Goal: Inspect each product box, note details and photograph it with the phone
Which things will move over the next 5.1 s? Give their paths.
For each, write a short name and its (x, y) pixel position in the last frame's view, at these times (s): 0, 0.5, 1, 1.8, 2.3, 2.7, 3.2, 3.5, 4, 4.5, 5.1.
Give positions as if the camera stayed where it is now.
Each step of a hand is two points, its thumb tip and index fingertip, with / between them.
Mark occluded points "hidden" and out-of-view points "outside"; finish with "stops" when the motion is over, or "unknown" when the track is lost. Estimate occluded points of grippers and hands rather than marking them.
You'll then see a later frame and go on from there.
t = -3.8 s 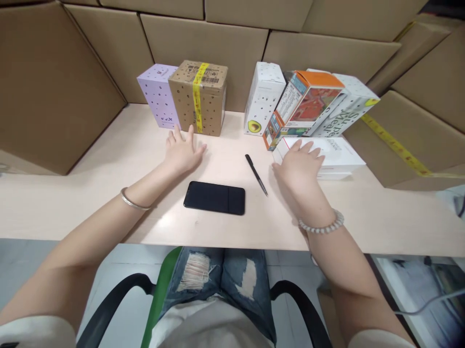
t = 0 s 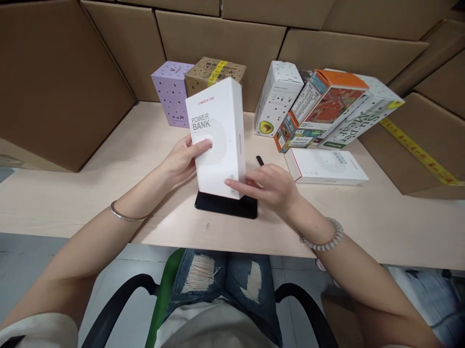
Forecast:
black smartphone: (227, 205) (227, 205) (227, 205) (227, 205) (227, 205) (227, 205) (227, 205) (227, 205) (224, 199) (228, 187) (269, 146)
black pen: (260, 161) (263, 166) (263, 166) (311, 184) (299, 178) (291, 176) (270, 153) (263, 163) (248, 164) stops
white power bank box: (217, 138) (195, 119) (209, 155) (234, 188) (232, 190) (231, 190) (213, 143) (210, 135) (204, 128) (204, 126) (211, 130)
left hand: (215, 139)/(214, 134) (200, 134)/(195, 117) (205, 136)/(213, 141) (235, 167)/(230, 142) (238, 172)/(234, 150) (236, 171)/(234, 150) (204, 140)/(195, 107) (196, 139)/(183, 102) (196, 137)/(176, 95) (196, 138)/(176, 98) (204, 140)/(186, 96)
right hand: (246, 176)/(223, 177) (258, 169)/(266, 156) (269, 175)/(264, 171) (248, 176)/(264, 171) (242, 188)/(254, 183) (239, 187)/(251, 184) (252, 171)/(271, 183) (260, 177)/(270, 187) (234, 219)/(229, 189) (242, 205)/(234, 171) (244, 183)/(275, 133)

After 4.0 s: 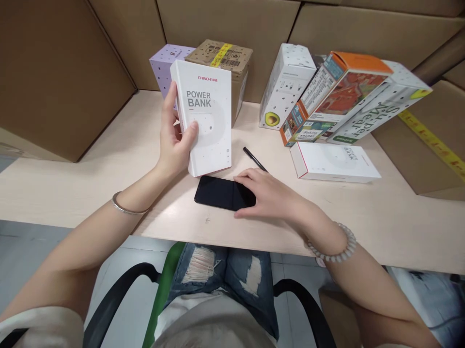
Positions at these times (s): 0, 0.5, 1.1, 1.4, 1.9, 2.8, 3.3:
black smartphone: (225, 193) (229, 180) (275, 136) (276, 141) (244, 157) (217, 196) (217, 196)
white power bank box: (205, 118) (203, 116) (210, 120) (210, 119) (205, 120) (201, 38) (210, 34)
left hand: (195, 127)/(174, 80) (196, 128)/(174, 83) (204, 130)/(185, 80) (205, 134)/(184, 82) (199, 129)/(177, 84) (199, 45)/(171, 26) (211, 60)/(207, 29)
right hand: (234, 214)/(230, 183) (243, 200)/(235, 165) (246, 178)/(282, 124) (245, 179)/(272, 128) (246, 190)/(259, 141) (229, 213)/(222, 186) (227, 214)/(221, 185)

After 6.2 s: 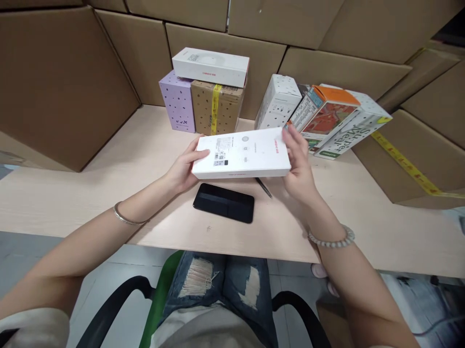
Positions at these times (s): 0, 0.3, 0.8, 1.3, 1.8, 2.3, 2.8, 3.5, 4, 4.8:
black smartphone: (224, 202) (224, 202) (224, 202) (224, 202) (224, 202) (224, 202) (224, 202) (224, 202) (224, 202) (236, 177)
black pen: (264, 188) (264, 188) (257, 178) (253, 173) (282, 151) (295, 180) (288, 199) (279, 155) (251, 173) hidden
white power bank box: (242, 154) (241, 154) (245, 149) (206, 153) (224, 163) (226, 156) (232, 163) (222, 148) (216, 137) (212, 128)
left hand: (210, 150)/(211, 138) (214, 156)/(212, 139) (209, 146)/(210, 135) (197, 145)/(211, 145) (218, 145)/(216, 147) (220, 163)/(200, 142) (237, 168)/(209, 149) (225, 157)/(203, 129) (215, 144)/(192, 116) (212, 145)/(190, 118)
right hand: (268, 156)/(272, 135) (275, 153)/(260, 157) (266, 164)/(262, 156) (248, 178)/(260, 180) (268, 152)/(276, 165) (266, 176)/(254, 179) (243, 180)/(249, 182) (252, 163)/(265, 186) (249, 181)/(260, 177) (237, 201)/(247, 164)

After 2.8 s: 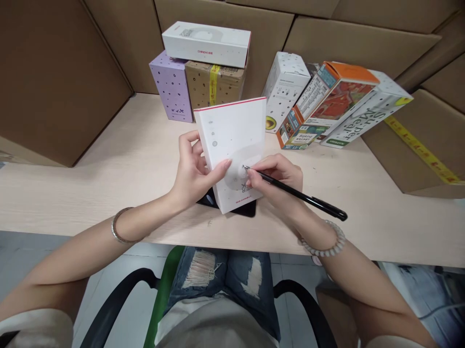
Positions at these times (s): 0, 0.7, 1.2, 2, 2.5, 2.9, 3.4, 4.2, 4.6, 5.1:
black smartphone: (238, 209) (238, 209) (238, 209) (238, 169) (260, 159) (258, 160) (224, 197) (219, 203) (219, 198) (228, 201)
black pen: (296, 193) (286, 143) (252, 164) hidden hidden hidden (259, 168) stops
white power bank box: (232, 153) (221, 137) (213, 124) (208, 113) (214, 119) (215, 117) (209, 119) (201, 25) (203, 23) (205, 18)
left hand: (238, 159)/(206, 138) (224, 148)/(200, 116) (213, 133)/(186, 102) (210, 134)/(185, 104) (212, 148)/(191, 111) (214, 149)/(199, 126) (211, 134)/(200, 136) (208, 14)/(208, 43) (210, 64)/(203, 58) (229, 84)/(221, 75)
right hand: (245, 172)/(251, 174) (254, 153)/(268, 178) (251, 173)/(262, 168) (239, 194)/(249, 154) (248, 192)/(282, 145) (245, 193)/(278, 147) (235, 212)/(225, 182) (229, 218)/(221, 191) (227, 215)/(221, 186) (290, 138)/(328, 119)

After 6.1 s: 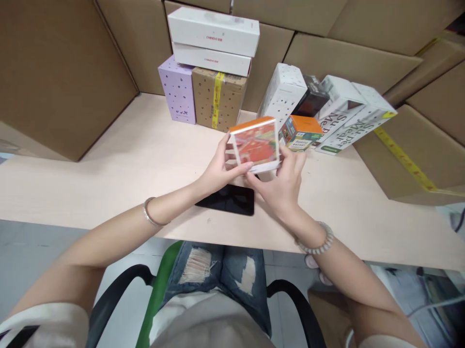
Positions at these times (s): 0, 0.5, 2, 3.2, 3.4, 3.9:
orange illustrated box: (255, 146) (251, 152) (253, 158) (249, 156) stops
left hand: (253, 166)/(240, 134) (234, 141)/(251, 152) (242, 167)/(238, 143) (245, 165)/(241, 140) stops
right hand: (242, 172)/(273, 144) (242, 188)/(278, 136) (240, 191)/(280, 136) (258, 173)/(262, 149) stops

